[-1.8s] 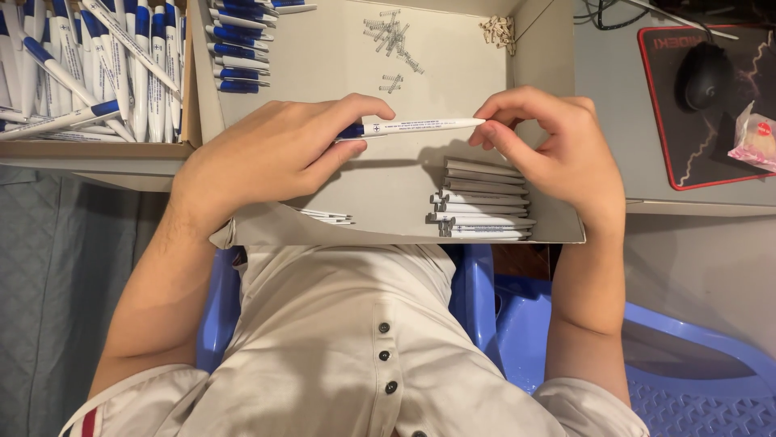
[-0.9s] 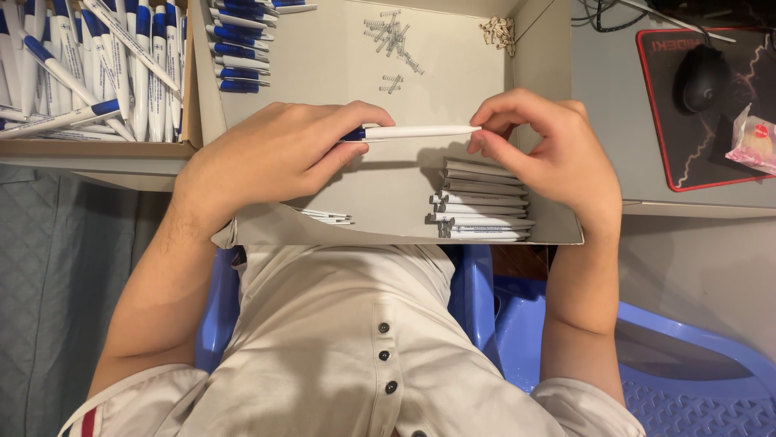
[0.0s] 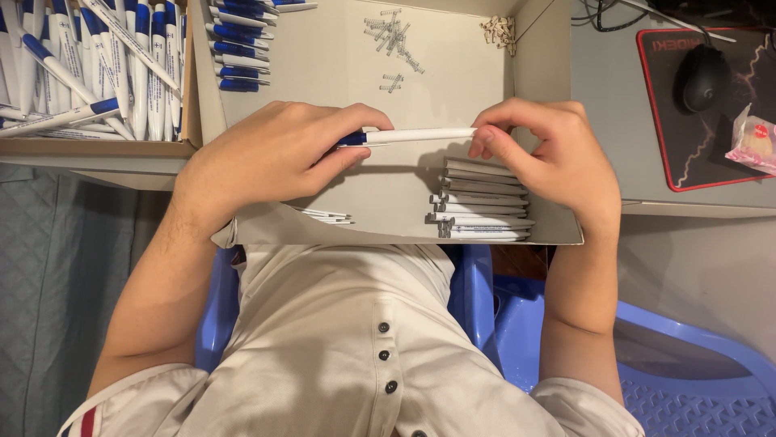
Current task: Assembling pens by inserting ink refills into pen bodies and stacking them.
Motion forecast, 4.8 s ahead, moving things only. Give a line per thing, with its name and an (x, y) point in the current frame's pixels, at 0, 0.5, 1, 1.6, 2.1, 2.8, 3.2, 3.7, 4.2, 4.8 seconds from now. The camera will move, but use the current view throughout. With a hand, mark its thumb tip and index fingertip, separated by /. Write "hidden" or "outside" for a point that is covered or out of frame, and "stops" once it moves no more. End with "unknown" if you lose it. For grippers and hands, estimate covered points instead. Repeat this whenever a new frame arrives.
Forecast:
left hand: (360, 149)/(379, 135) (360, 153)/(377, 138) (362, 145)/(357, 130) (359, 143)/(351, 136) (360, 144)/(353, 140) (361, 146)/(351, 143) stops

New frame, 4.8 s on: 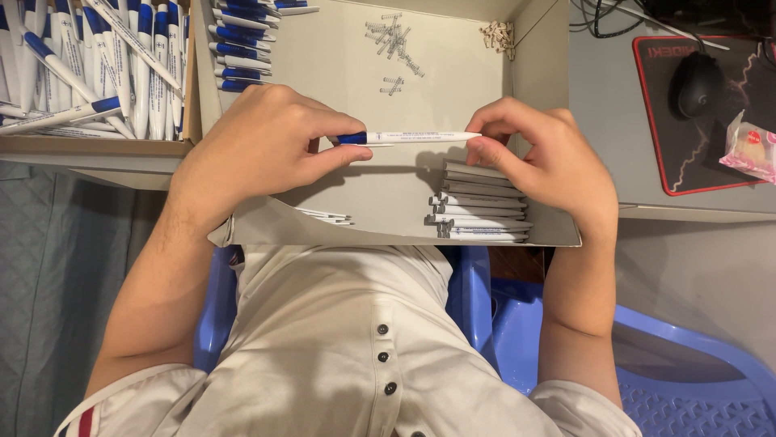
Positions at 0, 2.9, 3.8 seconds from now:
left hand: (363, 149)/(350, 150) outside/(111, 31) (277, 206)/(274, 205)
right hand: (472, 140)/(476, 142) (656, 419)/(697, 396) (470, 146)/(474, 147)

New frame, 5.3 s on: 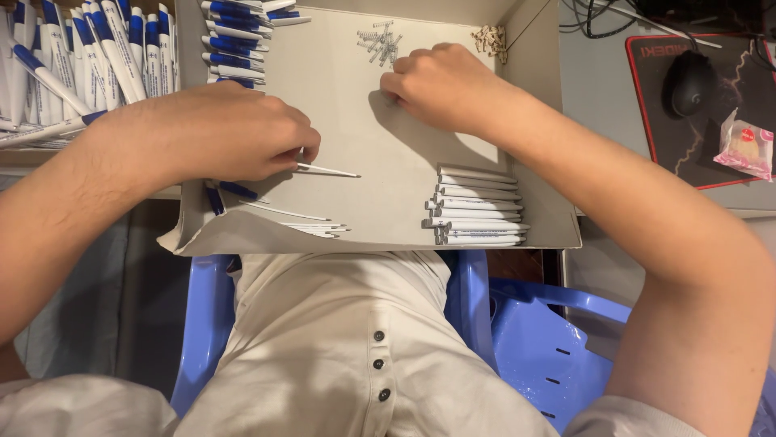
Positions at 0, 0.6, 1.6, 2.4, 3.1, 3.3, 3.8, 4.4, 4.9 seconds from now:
thin white ink refill: (320, 169) (317, 171) (317, 174) (356, 128) (372, 124) (371, 122) stops
small metal spring: hidden hidden hidden (437, 75) (416, 105) (417, 106) (418, 102) (397, 110) (398, 114)
left hand: (293, 158)/(283, 165) (291, 161)/(281, 167) (286, 162)/(276, 169) (311, 130)/(310, 138) (329, 149)/(325, 151) (329, 148)/(325, 151) (331, 149)/(326, 147) (336, 142)/(333, 143) (341, 138)/(334, 138)
right hand: (402, 92)/(406, 93) (410, 95)/(412, 94) (400, 101)/(399, 95) (453, 64)/(439, 64) (423, 87)/(427, 94) (425, 87)/(425, 94) (424, 82)/(428, 90) (401, 115)/(395, 105) (396, 111)/(405, 111)

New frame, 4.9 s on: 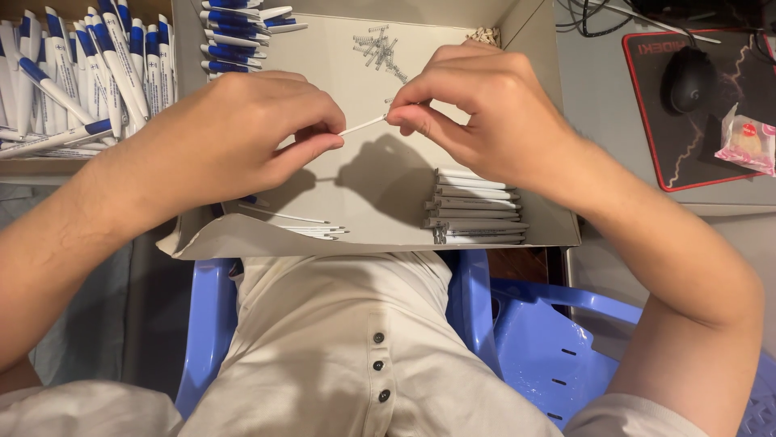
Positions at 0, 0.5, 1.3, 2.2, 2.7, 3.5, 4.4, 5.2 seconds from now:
thin white ink refill: (370, 123) (367, 113) (360, 129) (360, 135) (378, 130) hidden hidden hidden
small metal spring: (390, 117) (391, 105) (386, 122) (385, 134) hidden hidden hidden hidden
white pen barrel: hidden hidden (472, 174) (437, 148) (421, 138) (398, 150) (400, 152) (400, 158)
left hand: (335, 142)/(328, 141) (329, 134)/(322, 132) (320, 141)/(314, 139) (320, 137)/(307, 138) (344, 142)/(353, 113) (215, 86)/(216, 102) (343, 185)/(397, 150) (337, 184)/(391, 154)
right hand: (388, 114)/(397, 114) (425, 110)/(411, 115) (450, 163)/(454, 167) (401, 148)/(410, 127) (396, 138)/(396, 129) (399, 150)/(402, 137) (403, 154)/(404, 142) (488, 39)/(488, 41)

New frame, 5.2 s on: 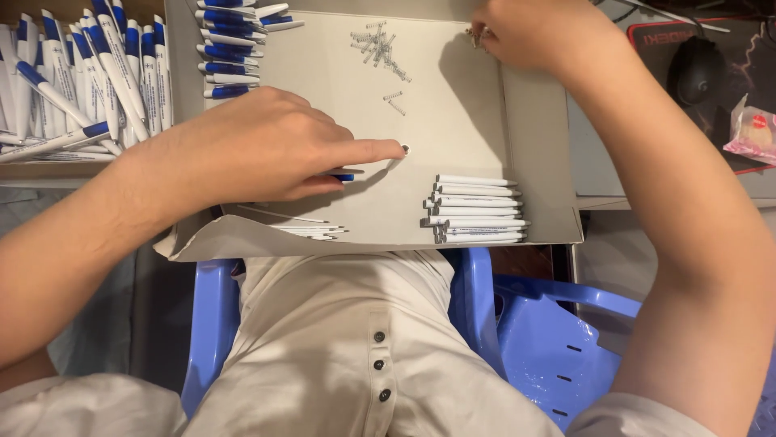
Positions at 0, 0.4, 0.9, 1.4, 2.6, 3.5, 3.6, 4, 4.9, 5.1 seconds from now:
white pen barrel: (399, 157) (401, 154) (401, 153) (397, 153) (397, 150) (392, 155) (391, 155) (392, 156) (426, 126) (428, 126)
blue pen cap with white clip: (339, 176) (335, 177) (334, 178) (331, 177) (332, 178) (384, 129) (388, 134) (390, 138) (357, 120) (366, 123)
small cream plastic click piece: hidden hidden (470, 30) (406, 139) (403, 133) (396, 142) (395, 143) hidden hidden hidden
left hand: (336, 183)/(390, 152) (330, 185)/(399, 148) (323, 185)/(395, 148) (323, 189)/(395, 146) (321, 187)/(396, 140) (346, 113)/(378, 118) (349, 113)/(394, 119) (358, 123)/(384, 133) (382, 134)/(389, 107) (390, 143)/(394, 112)
right hand: (489, 32)/(489, 35) (488, 28)/(492, 31) (469, 41)/(457, 22) (428, 139)/(409, 137) (404, 132)/(406, 128) (399, 155)/(391, 130) (400, 155)/(395, 134) (397, 157)/(408, 143) (405, 126)/(401, 110) (407, 122)/(409, 97)

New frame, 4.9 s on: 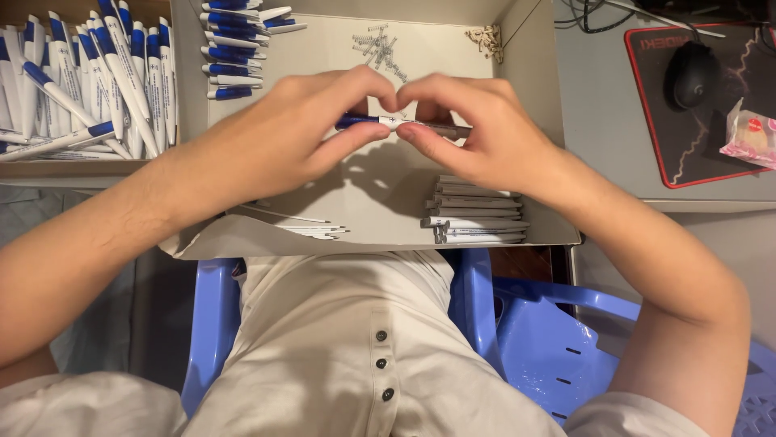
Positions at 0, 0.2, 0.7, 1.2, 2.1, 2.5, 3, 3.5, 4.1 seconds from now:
white pen barrel: (424, 127) (427, 128) (391, 111) (399, 121) (401, 125) (401, 127) (401, 135) (412, 124) (415, 125)
blue pen cap with white clip: (356, 121) (366, 124) (306, 115) (316, 121) (330, 130) (335, 133) (342, 141) (336, 126) (340, 129)
left hand: (381, 135)/(388, 109) (390, 144)/(393, 114) (322, 120)/(310, 132) (342, 122)/(330, 140) (353, 142)/(356, 125) (347, 146)/(369, 121) (355, 157)/(383, 126) (347, 144)/(351, 123) (353, 142)/(350, 125)
right hand: (404, 127)/(400, 112) (406, 124)/(408, 99) (454, 124)/(444, 102) (448, 123)/(449, 122) (449, 126)/(444, 123) (450, 122)/(445, 130) (445, 133)/(434, 138) (450, 126)/(442, 133) (448, 135)/(434, 116)

